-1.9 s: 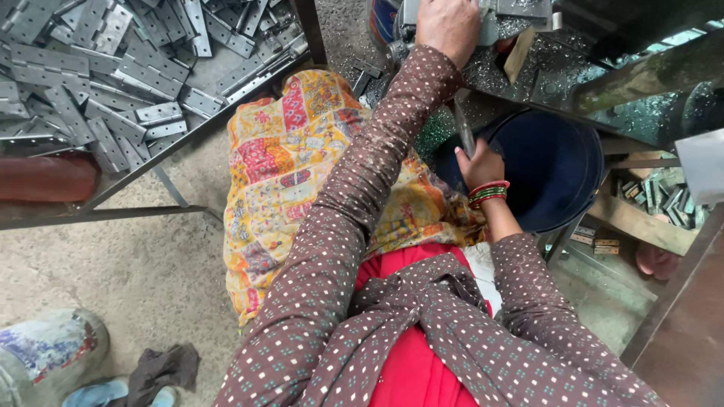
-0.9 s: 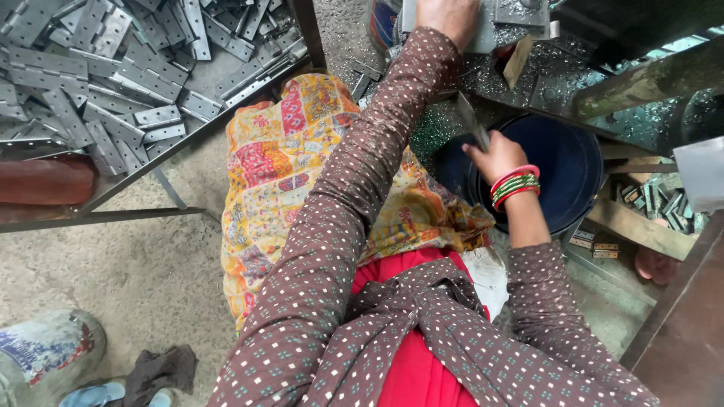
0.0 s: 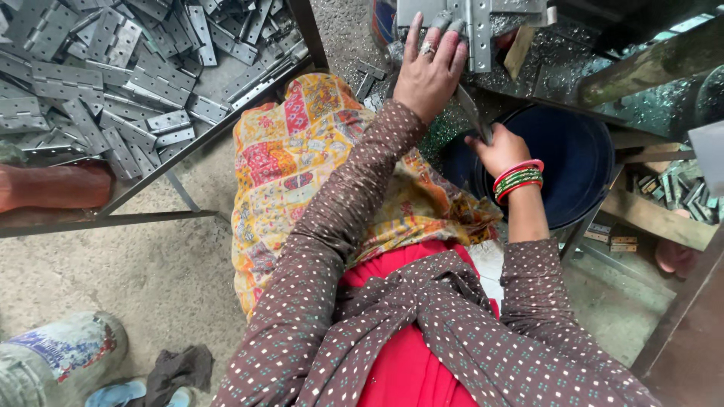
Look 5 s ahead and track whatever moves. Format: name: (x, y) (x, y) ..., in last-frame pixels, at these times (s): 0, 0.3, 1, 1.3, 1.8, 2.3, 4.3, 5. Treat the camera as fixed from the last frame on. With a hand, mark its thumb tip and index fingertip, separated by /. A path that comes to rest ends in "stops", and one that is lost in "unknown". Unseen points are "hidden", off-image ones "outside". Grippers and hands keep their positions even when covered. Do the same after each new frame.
metal machine lever handle: (472, 113) (471, 111) (471, 118) (460, 126) (467, 115) (466, 125) (464, 118) (464, 98)
steel butt hinge: (471, 34) outside (471, 7) (475, 5) (474, 6) (476, 16) hidden hidden
left hand: (458, 61)/(462, 44) outside (459, 33)/(457, 4) (456, 20)/outside (462, 15)/(460, 2) (455, 8)/outside unknown
right hand: (466, 139)/(487, 140) (465, 139)/(482, 143) (465, 141)/(484, 141) (457, 148)/(472, 151) (464, 146)/(487, 146) (461, 147)/(479, 147) (456, 151)/(470, 159) (460, 132)/(481, 135)

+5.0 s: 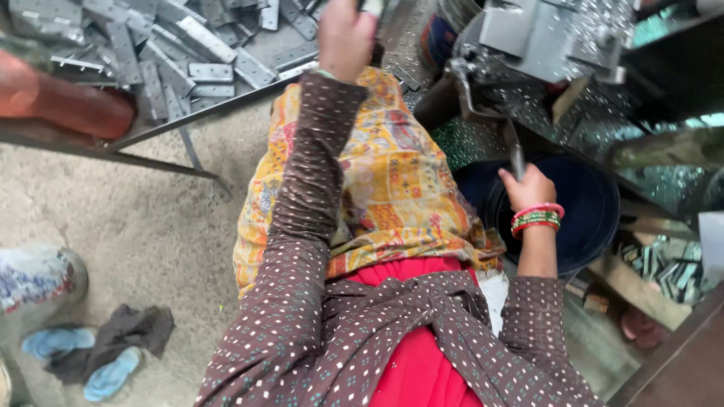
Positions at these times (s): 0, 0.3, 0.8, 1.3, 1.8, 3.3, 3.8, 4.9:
metal machine lever handle: (512, 141) (519, 150) (516, 149) (500, 160) (510, 151) (506, 155) (514, 156) (513, 153)
steel butt hinge: (371, 9) (541, 39) (550, 59) (549, 61) (555, 58) (559, 54) (541, 65) (553, 63)
left hand: (368, 10)/(362, 4) (516, 51)/(519, 21) (539, 68)/(536, 46) (537, 59)/(536, 45) (538, 52)/(530, 50) (541, 41)/(535, 46) (519, 99)/(528, 76) (543, 51)/(549, 37)
right hand: (501, 171)/(519, 179) (507, 175)/(524, 181) (506, 174)/(526, 180) (491, 178)/(501, 184) (500, 175)/(516, 180) (493, 178)/(506, 183) (504, 177)/(521, 185) (502, 176)/(519, 185)

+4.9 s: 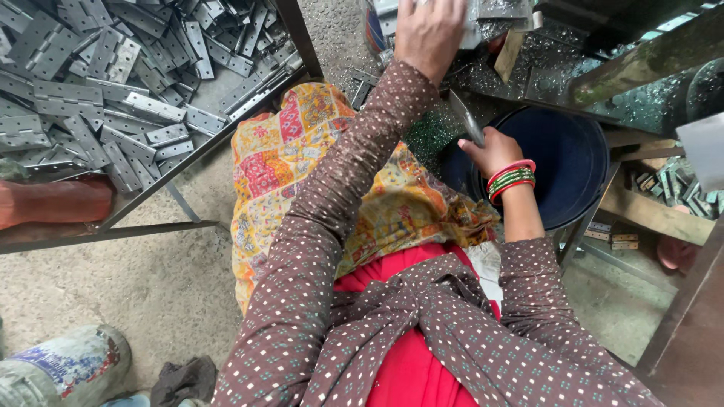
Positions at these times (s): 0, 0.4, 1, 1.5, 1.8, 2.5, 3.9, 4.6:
steel butt hinge: (466, 20) (422, 8) (465, 17) (468, 18) (468, 18) (482, 12) (471, 22) hidden
left hand: (452, 11)/outside (412, 24)/outside (456, 26)/outside (452, 30)/(451, 10) (453, 26)/(452, 9) (459, 6)/(456, 13) (454, 9)/(454, 12) (455, 8)/(454, 1)
right hand: (461, 144)/(482, 147) (462, 145)/(484, 147) (462, 145)/(482, 146) (463, 146)/(481, 146) (452, 148)/(466, 148) (460, 141)/(477, 141) (457, 150)/(473, 151) (448, 141)/(465, 141)

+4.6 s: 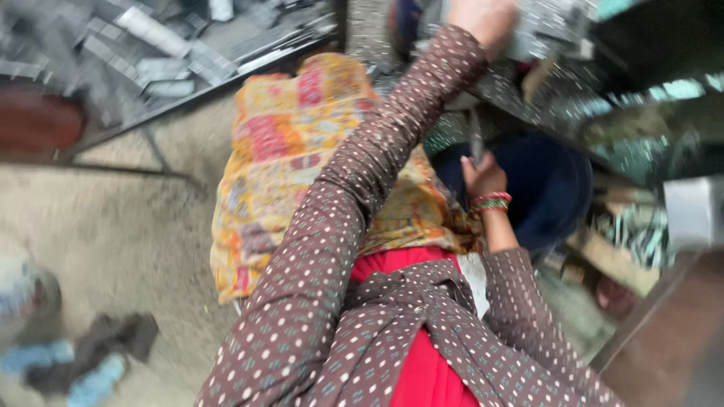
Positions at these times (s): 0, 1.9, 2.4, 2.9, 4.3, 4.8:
metal machine lever handle: (475, 133) (484, 124) (484, 121) (487, 118) (476, 126) (463, 130)
right hand: (466, 156)/(481, 160) (468, 149)/(481, 159) (470, 146)/(482, 156) (473, 141)/(489, 153) (467, 147)/(486, 149) (455, 151)/(469, 154)

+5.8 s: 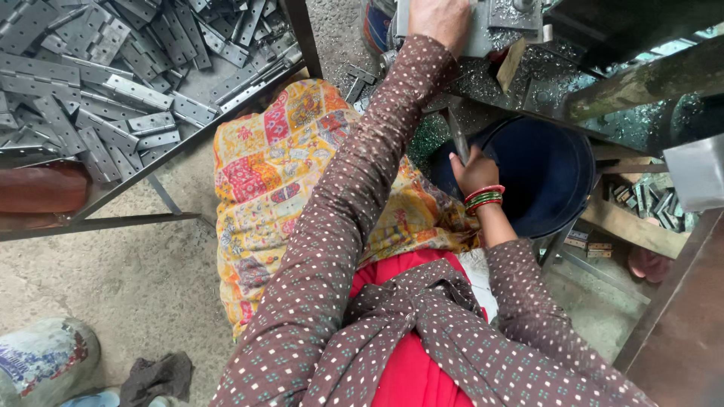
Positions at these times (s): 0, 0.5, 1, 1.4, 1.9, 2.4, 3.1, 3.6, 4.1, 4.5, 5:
steel butt hinge: (477, 23) (474, 29) (470, 38) (479, 56) (453, 21) (465, 29) (472, 31) (473, 31) (477, 31) (475, 32) outside

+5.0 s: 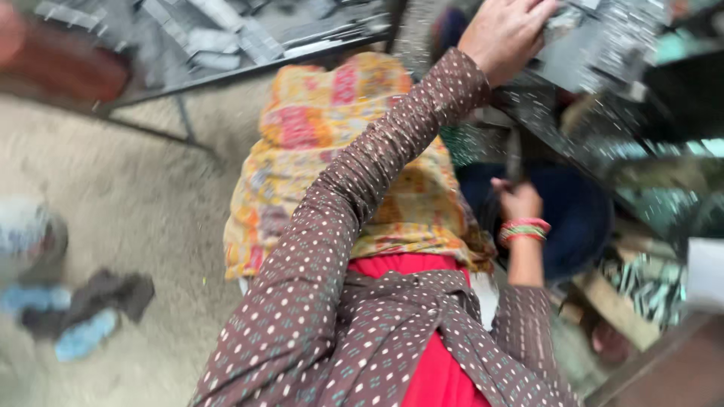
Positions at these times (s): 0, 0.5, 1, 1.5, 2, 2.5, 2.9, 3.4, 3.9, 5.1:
metal machine lever handle: (514, 155) (540, 179) (558, 170) (535, 186) (527, 167) (523, 151) (521, 157) (496, 167) (501, 160) (505, 161)
steel butt hinge: hidden hidden hidden (321, 51) (409, 63) (553, 82) (561, 74) (564, 75) (559, 66) hidden
right hand: (493, 176)/(510, 182) (551, 189)/(535, 189) (522, 230)/(530, 227) (537, 187)/(533, 193) (517, 179)/(535, 188) (514, 180)/(540, 184) (513, 183)/(537, 189) (488, 190)/(502, 194) (497, 183)/(511, 188) (499, 187)/(516, 193)

